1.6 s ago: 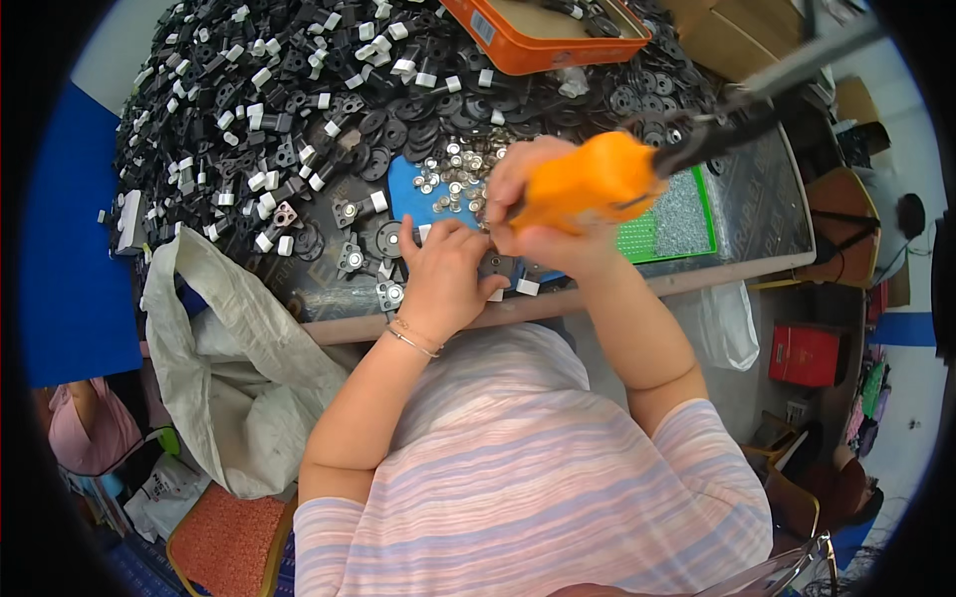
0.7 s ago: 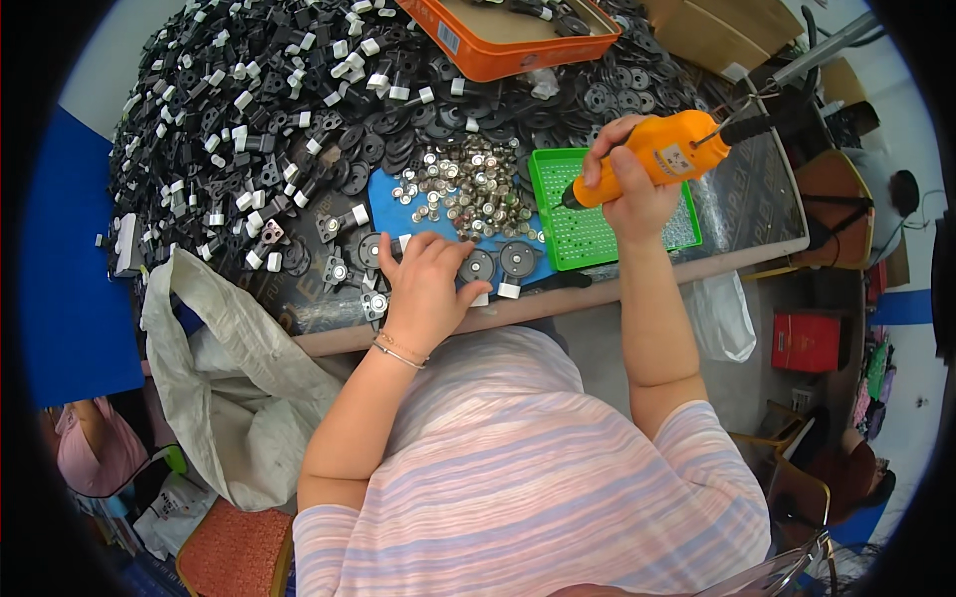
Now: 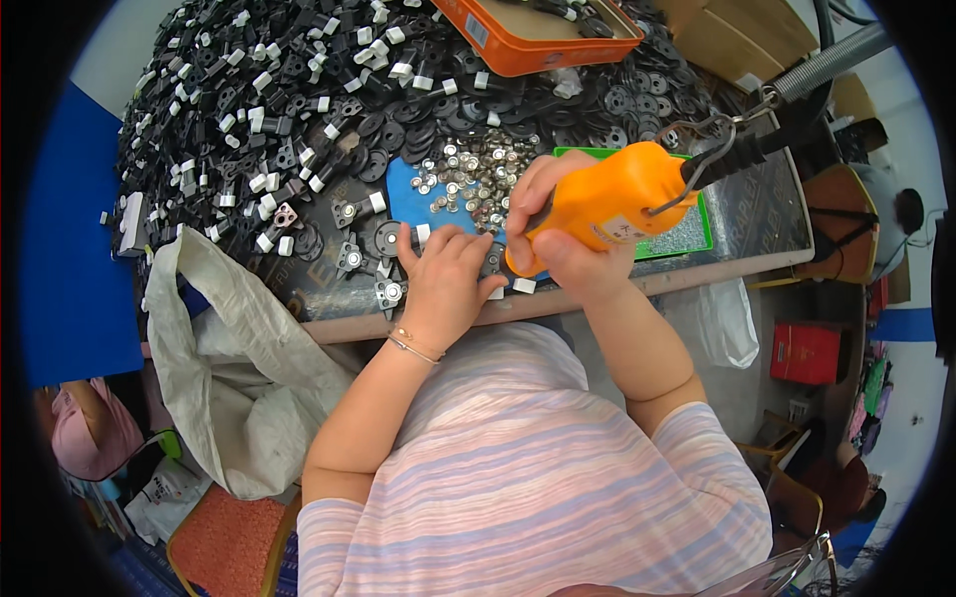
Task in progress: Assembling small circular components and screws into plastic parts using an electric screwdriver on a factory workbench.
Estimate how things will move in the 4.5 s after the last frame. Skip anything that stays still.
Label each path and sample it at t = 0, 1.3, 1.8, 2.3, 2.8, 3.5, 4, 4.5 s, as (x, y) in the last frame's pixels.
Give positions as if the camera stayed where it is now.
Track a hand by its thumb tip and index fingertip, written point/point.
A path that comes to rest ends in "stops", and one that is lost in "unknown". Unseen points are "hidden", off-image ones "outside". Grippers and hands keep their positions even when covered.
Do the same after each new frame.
orange electric screwdriver: (605, 204) (559, 234) (707, 191) (705, 194) (702, 195) (715, 206) (702, 199) (707, 210)
black disc assembly with white tab: (490, 260) hidden (509, 252) stops
black plastic disc: hidden hidden hidden hidden hidden (377, 163) (462, 176) (465, 191)
left hand: (499, 281)/(489, 240) (494, 271)/(485, 249) (523, 269)/(502, 233) (448, 302)/(424, 232) (471, 292)/(453, 242) (380, 185)/(371, 154) (481, 193)/(452, 167) (460, 215)/(469, 174)
right hand: (533, 239)/(532, 194) (485, 292)/(489, 247) (709, 194)/(685, 152) (709, 188)/(698, 158) (709, 191)/(697, 159) (714, 201)/(707, 172) (699, 197)/(693, 168) (701, 208)/(695, 176)

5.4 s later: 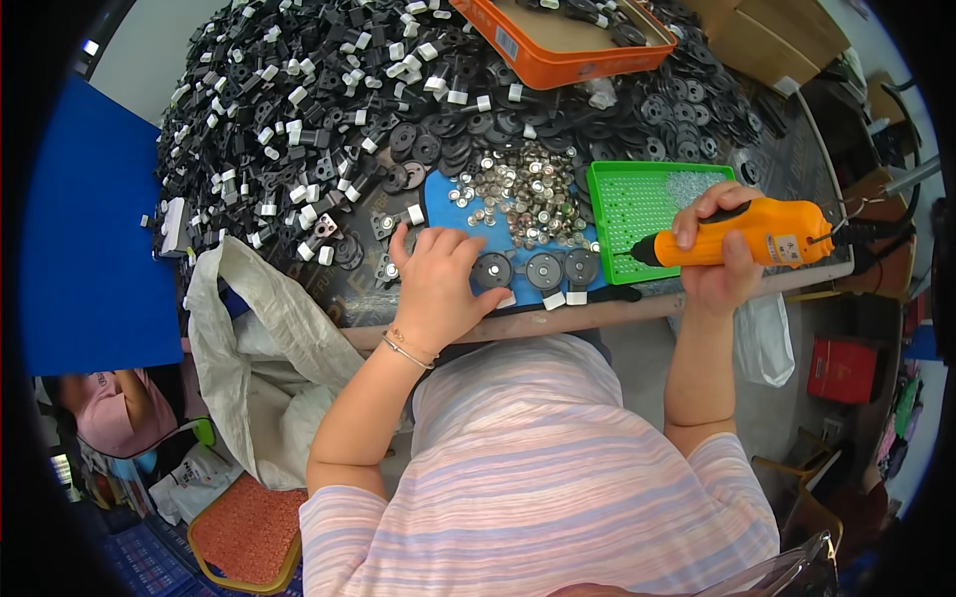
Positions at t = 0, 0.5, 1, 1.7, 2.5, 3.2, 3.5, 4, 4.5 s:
orange electric screwdriver: (738, 236) (736, 233) (743, 218) (715, 191) (588, 209) (718, 176) (718, 185) (716, 181) (604, 225)
left hand: (500, 295)/(483, 248) (497, 290)/(490, 254) (497, 290)/(491, 252) (503, 296)/(495, 257) (506, 295)/(499, 258) (502, 296)/(492, 256) (502, 296)/(492, 256) (501, 295)/(489, 256) (506, 295)/(497, 256)
right hand: (733, 241)/(726, 200) (727, 238)/(722, 195) (735, 219)/(730, 180) (665, 179)/(685, 158) (504, 241)/(519, 200) (662, 168)/(672, 143) (671, 175)/(681, 153) (673, 175)/(683, 156) (518, 263)/(526, 211)

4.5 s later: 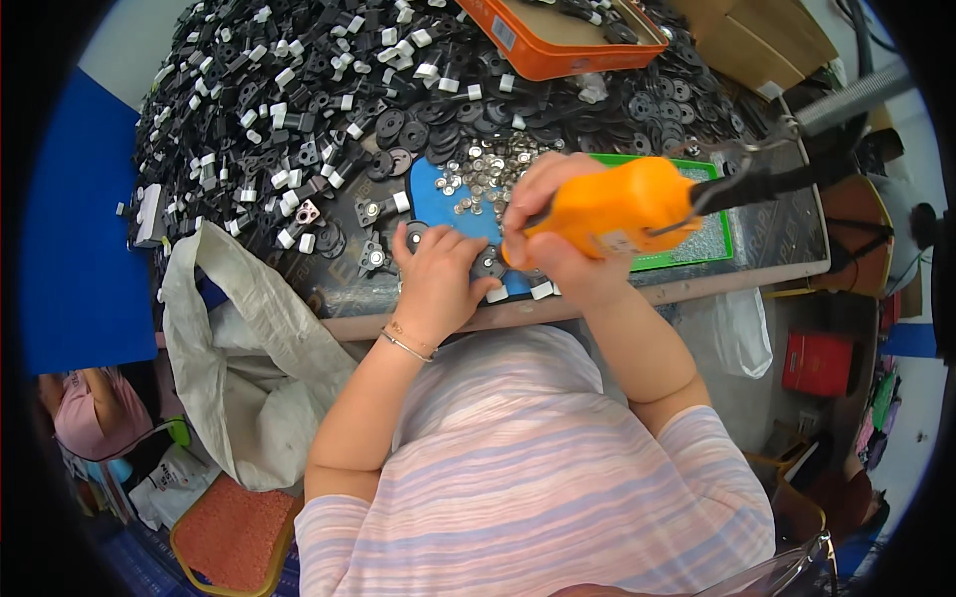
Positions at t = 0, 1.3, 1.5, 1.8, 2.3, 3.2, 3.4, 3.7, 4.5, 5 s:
orange electric screwdriver: (605, 210) (718, 176) (712, 172) (707, 172) (702, 169) (559, 238) (586, 232) (709, 197) (732, 194) (721, 181)
black disc assembly with white tab: (414, 236) (414, 236) (414, 236) (414, 236) (414, 236) (414, 236) (414, 236) (414, 236) (428, 230) (471, 211)
right hand: (519, 246)/(525, 195) (670, 163)/(678, 139) (673, 152)/(686, 138) (663, 154)/(680, 140) (669, 157)/(673, 143) (474, 278)/(484, 244) (503, 297)/(501, 251) (734, 211)/(697, 165) (703, 179)/(715, 160) (683, 164)/(699, 150)

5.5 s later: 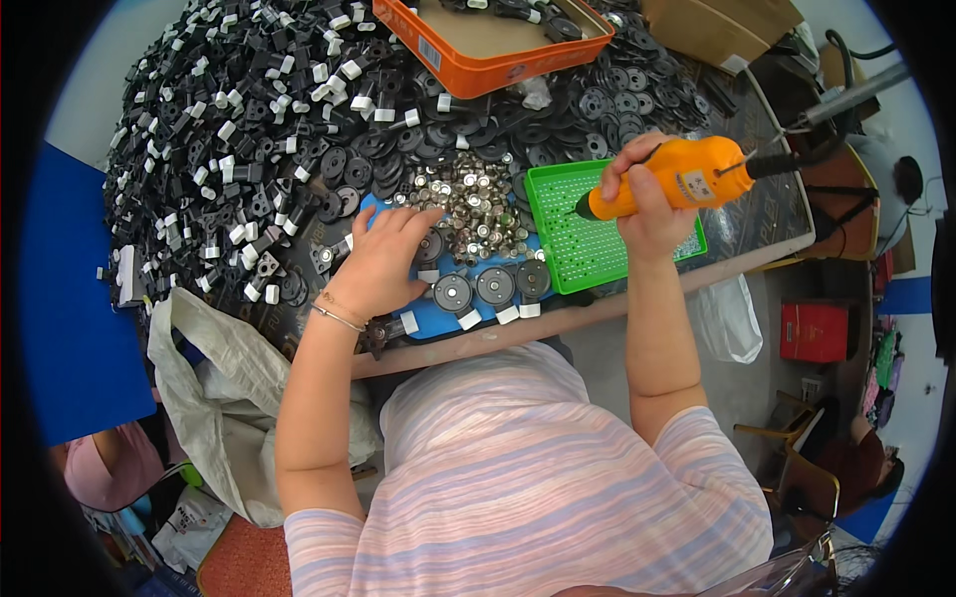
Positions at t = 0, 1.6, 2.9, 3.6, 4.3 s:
orange electric screwdriver: (671, 178) (451, 156) (517, 183) (445, 178) (522, 179)
right hand: (623, 167)/(640, 148) (386, 202)/(384, 168) (436, 225)/(437, 179) (385, 229)/(388, 202) (442, 224)/(434, 177)

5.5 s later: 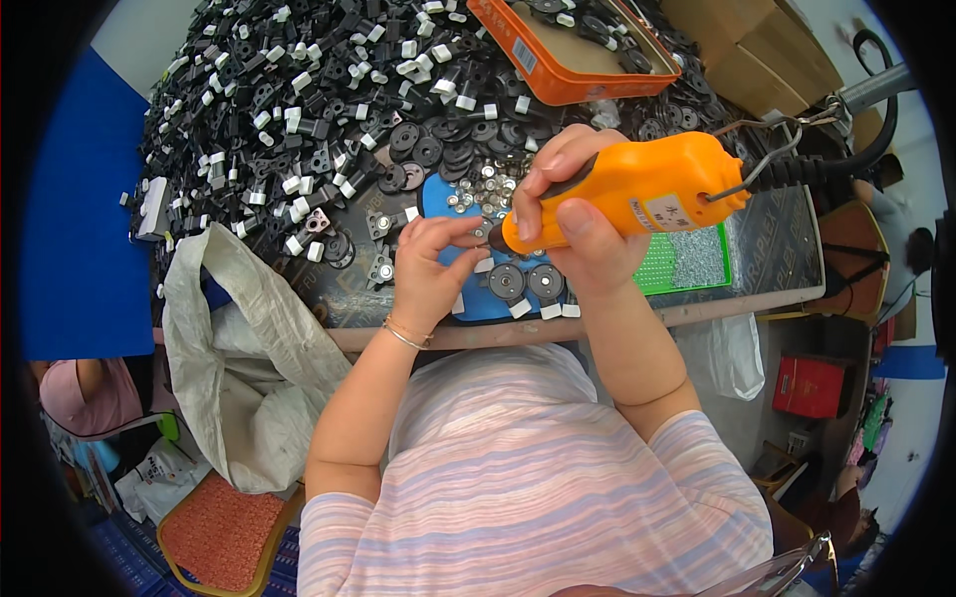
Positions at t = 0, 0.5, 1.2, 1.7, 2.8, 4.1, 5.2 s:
orange electric screwdriver: (627, 188) (585, 175) (523, 169) (733, 185) (724, 189) (520, 145) (672, 201)
left hand: (479, 252)/(479, 224) (478, 257)/(475, 209) (481, 255)/(482, 221) (476, 258)/(480, 216) (479, 262)/(481, 221) (487, 262)/(489, 221) (495, 257)/(491, 247)
right hand: (543, 208)/(554, 172) (504, 195)/(516, 160) (453, 214)/(464, 177) (695, 170)/(698, 149) (688, 167)/(700, 156) (455, 190)/(462, 154) (648, 213)/(620, 165)

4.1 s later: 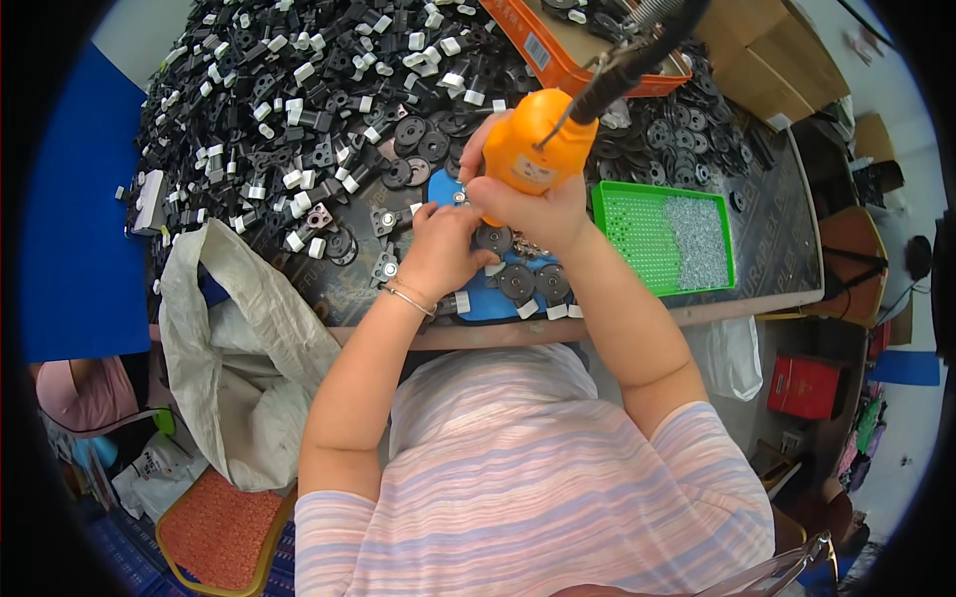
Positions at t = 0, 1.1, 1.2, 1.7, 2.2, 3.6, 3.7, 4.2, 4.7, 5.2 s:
orange electric screwdriver: (535, 146) (691, 212) (687, 216) (674, 223) (675, 224) (659, 246) (635, 251) (567, 267) (518, 260) (468, 262)
black plastic disc: (396, 175) (396, 175) (396, 175) (396, 175) (394, 169) (428, 276) (424, 308) stops
left hand: (491, 261)/(494, 220) (501, 256)/(497, 247) (499, 258)/(497, 248) (361, 220)/(349, 181) (421, 188)/(412, 157) (428, 299)/(428, 256) (424, 329)/(427, 285) (427, 326)/(433, 283) (427, 327)/(437, 285) (430, 318)/(430, 284)
right hand: (467, 191)/(474, 153) (668, 224)/(640, 173) (660, 230)/(633, 179) (657, 227)/(637, 179) (651, 228)/(649, 191) (646, 256)/(623, 210) (610, 269)/(589, 220) (501, 299)/(500, 247) (438, 301)/(441, 255) (386, 306)/(391, 270)

